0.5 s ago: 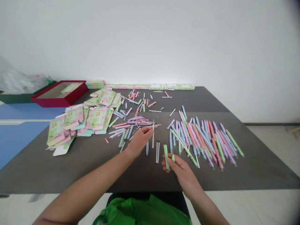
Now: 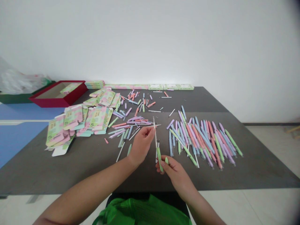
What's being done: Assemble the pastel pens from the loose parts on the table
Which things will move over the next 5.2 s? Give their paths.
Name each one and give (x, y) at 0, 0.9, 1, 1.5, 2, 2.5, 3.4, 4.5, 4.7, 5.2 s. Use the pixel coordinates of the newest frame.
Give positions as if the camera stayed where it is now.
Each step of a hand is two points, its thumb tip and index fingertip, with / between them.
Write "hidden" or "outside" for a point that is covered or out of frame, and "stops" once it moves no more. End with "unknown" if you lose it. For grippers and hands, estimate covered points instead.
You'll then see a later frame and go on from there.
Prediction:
green pen barrel: (160, 160) (161, 153) (161, 152) (160, 144) (160, 154) (160, 154) (163, 148) (168, 161) (167, 155) (166, 156)
green pen tip section: (166, 161) (168, 156) (168, 154) (167, 152) (163, 145) (145, 128) (150, 135) (154, 145) stops
white ink refill: (155, 132) (161, 134) (160, 133) (160, 132) (159, 132) (156, 139) (156, 141) hidden hidden hidden
left hand: (154, 130)/(156, 132) (158, 140)/(159, 139) (156, 141)/(156, 136) (167, 154)/(165, 152) (158, 142)/(160, 140) (139, 123)/(143, 124) (147, 128)/(146, 131) (153, 142)/(152, 142) stops
right hand: (161, 161)/(157, 163) (163, 155)/(157, 155) (164, 154)/(158, 155) (162, 153)/(157, 148) (161, 153)/(157, 152) (162, 160)/(159, 160) (167, 153)/(163, 150) (166, 154)/(162, 160) (163, 155)/(164, 151) (163, 157)/(162, 153)

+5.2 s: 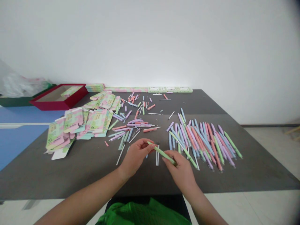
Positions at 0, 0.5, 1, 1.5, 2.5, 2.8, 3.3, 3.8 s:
green pen barrel: (168, 157) (168, 166) (166, 160) (161, 160) (161, 159) (167, 173) (166, 165) (163, 161)
green pen tip section: (154, 146) (153, 149) (153, 149) (153, 149) (154, 149) (155, 151) (152, 144) (148, 142)
left hand: (155, 145)/(154, 144) (154, 147)/(153, 147) (154, 147)/(154, 147) (155, 149)/(154, 149) (159, 150)/(161, 151) (159, 150)/(160, 151) (154, 141)/(156, 142) (150, 139)/(152, 139)
right hand: (164, 159)/(163, 155) (164, 161)/(159, 166) (162, 161)/(162, 161) (162, 161)/(161, 168) (161, 161)/(159, 165) (162, 161)/(157, 165) (175, 156)/(161, 155) (167, 170)/(163, 159)

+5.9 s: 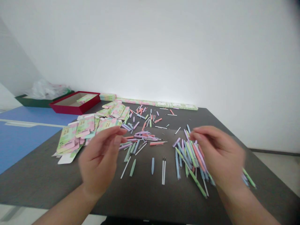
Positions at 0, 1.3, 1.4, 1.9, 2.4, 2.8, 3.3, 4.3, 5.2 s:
pink pen barrel and tip: (157, 144) (141, 143) (138, 142) (139, 145) (145, 150) (137, 145) (132, 142) (134, 143) (139, 146)
white ink refill: (161, 142) (161, 142) (161, 142) (161, 143) (155, 163) (146, 151) (144, 149) (145, 149) (160, 141)
left hand: (116, 145)/(114, 132) (139, 142)/(142, 144) (135, 139)/(138, 140) (137, 140)/(140, 141) (149, 152)/(152, 154) (143, 145)/(140, 150) (138, 141)/(136, 145) (140, 141)/(136, 147) (141, 147)/(146, 144)
right hand: (195, 138)/(190, 133) (155, 140)/(154, 140) (160, 136)/(160, 139) (161, 142)/(162, 143) (151, 164)/(151, 168) (165, 132)/(165, 135) (157, 134)/(158, 133) (150, 158)/(151, 161) (161, 150)/(160, 152)

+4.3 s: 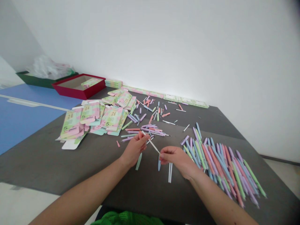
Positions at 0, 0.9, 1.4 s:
pink pen barrel and tip: (141, 136) (147, 140) (148, 147)
white ink refill: (152, 144) (168, 137) (174, 137)
left hand: (150, 135)/(145, 141) (152, 142)/(156, 139) (150, 138)/(156, 141)
right hand: (159, 155)/(160, 157) (172, 147)/(170, 149) (178, 149)/(176, 151)

